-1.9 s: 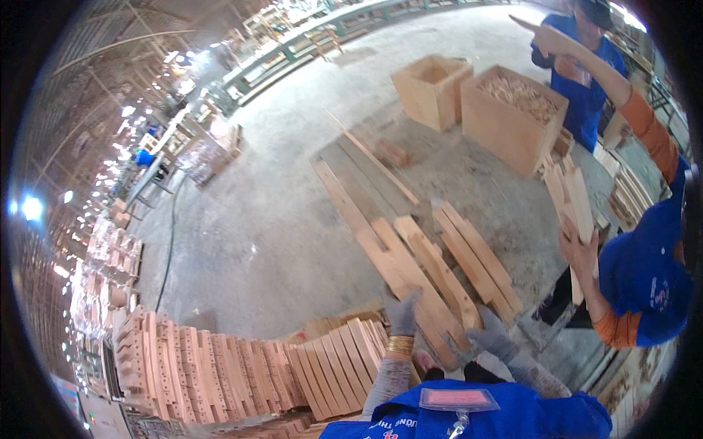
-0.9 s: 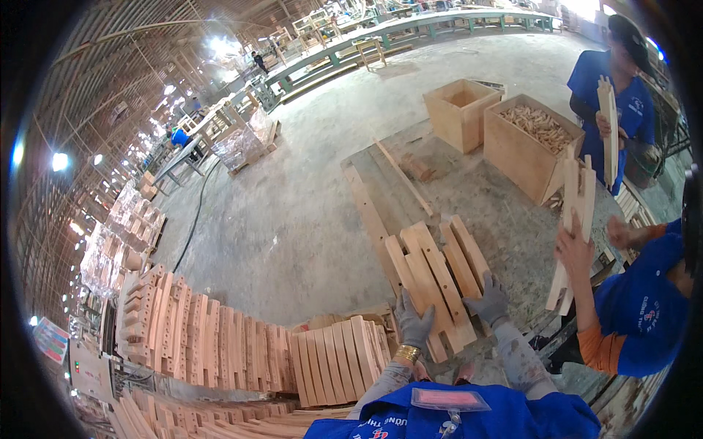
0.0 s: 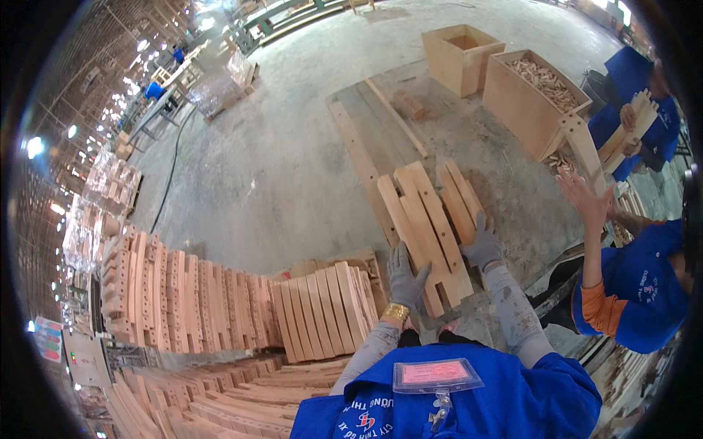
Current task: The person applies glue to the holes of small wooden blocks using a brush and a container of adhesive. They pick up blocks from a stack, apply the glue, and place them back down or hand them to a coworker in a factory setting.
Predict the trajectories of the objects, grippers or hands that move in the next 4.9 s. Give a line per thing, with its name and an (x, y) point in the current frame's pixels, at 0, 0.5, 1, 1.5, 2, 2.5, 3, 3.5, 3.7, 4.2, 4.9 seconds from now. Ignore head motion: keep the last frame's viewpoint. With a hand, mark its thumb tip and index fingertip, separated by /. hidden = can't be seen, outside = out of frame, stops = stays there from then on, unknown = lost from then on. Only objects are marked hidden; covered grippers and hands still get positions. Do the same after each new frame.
bunch of curved wooden rails: (351, 301) (351, 301) (351, 301) (354, 306) (355, 305) (355, 305) (352, 310) (343, 298) (332, 295) (413, 228) (430, 236)
bunch of notched wooden rails with holes: (424, 236) (416, 221) stops
left hand: (429, 265)/(401, 244) (420, 262)/(395, 247) (368, 314)/(373, 315) (353, 325)/(367, 312) (352, 324)/(357, 309) (353, 323)/(356, 309) (350, 327)/(358, 312) (319, 306)/(330, 293) (311, 300)/(320, 279) (402, 235)/(408, 229) (438, 238)/(403, 222)
right hand: (465, 248)/(485, 212) (460, 232)/(466, 206) (318, 256)/(323, 245) (329, 278)/(339, 272) (334, 277)/(339, 270) (336, 275)/(343, 270) (329, 281)/(342, 277) (329, 293)/(339, 282) (349, 289)/(360, 275) (464, 305)/(477, 294) (467, 279)/(474, 261)

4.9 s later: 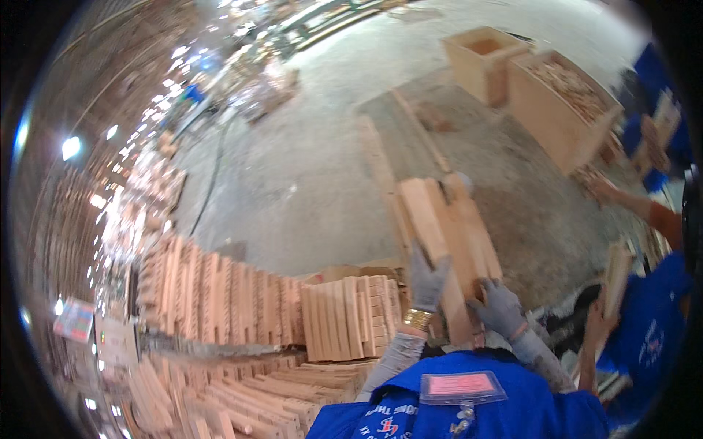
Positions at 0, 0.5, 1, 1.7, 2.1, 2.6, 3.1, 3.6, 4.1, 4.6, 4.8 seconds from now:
bunch of curved wooden rails: (442, 255) (446, 249) (452, 245) (445, 256) (448, 255) (452, 256) (445, 251) (448, 257) (451, 255) (449, 245) (449, 245)
left hand: (449, 257)/(416, 239) (459, 256)/(425, 234) (462, 258)/(427, 230) (448, 256)/(425, 228) (433, 249)/(423, 226) (396, 188)/(391, 171) (425, 185)/(423, 171) (415, 166)/(429, 168) stops
right hand: (473, 301)/(484, 283) (477, 288)/(484, 276) (482, 288)/(486, 280) unknown

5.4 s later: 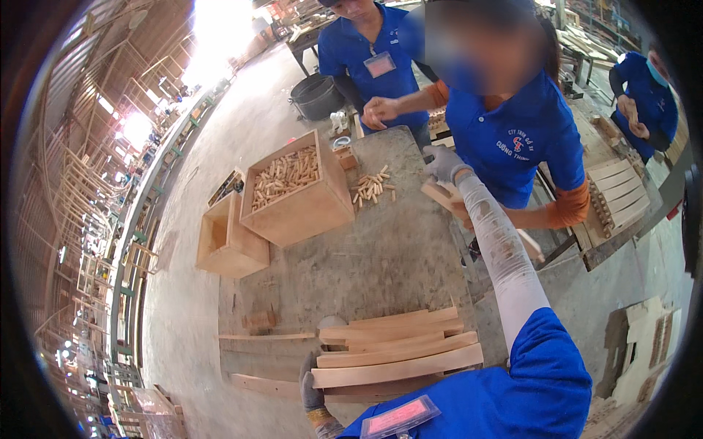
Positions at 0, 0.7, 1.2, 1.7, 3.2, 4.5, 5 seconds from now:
white glue container with gray sheet: hidden hidden hidden hidden outside (297, 433) (247, 394)
thin glue brush: hidden hidden hidden hidden outside (258, 376) (448, 300)
left hand: (308, 374)/(310, 356) (288, 379)/(284, 368) (373, 415)/(367, 416) outside outside (280, 433)/(264, 422) (256, 410)/(245, 396)
right hand: (425, 169)/(424, 152) (405, 355)/(402, 346) (411, 341)/(405, 332) (388, 332)/(385, 322) (309, 371)/(292, 366) (274, 410)/(280, 418) (426, 281)/(424, 286)

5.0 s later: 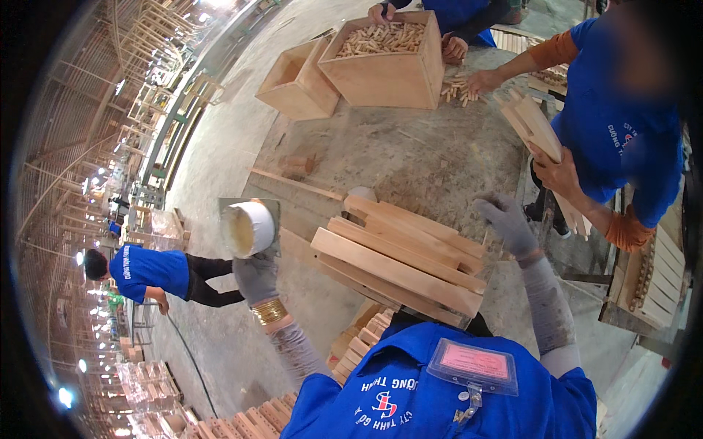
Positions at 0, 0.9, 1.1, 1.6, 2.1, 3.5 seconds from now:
bunch of curved wooden rails: (398, 267) (398, 267) (398, 267) (398, 267) (398, 267) (376, 308)
white glue container with gray sheet: (248, 228) (302, 314) (309, 341) (273, 303) (425, 187) (444, 200)
thin glue brush: (487, 236) (323, 162) (341, 158) (394, 147) (453, 139) (381, 206)
small brown wooden block: (297, 166) (297, 166) (293, 175) (373, 162) (422, 190) (422, 190)
left hand: (247, 247)/(245, 230) (305, 333)/(304, 323) (322, 348)/(317, 347) (287, 319)/(269, 320) (394, 191)/(393, 187) (335, 297)/(335, 284)
right hand: (479, 203)/(473, 206) (335, 180)/(338, 169) (302, 183)/(308, 167) (384, 156)/(379, 144) (460, 163)/(456, 152) (367, 244)/(364, 222)

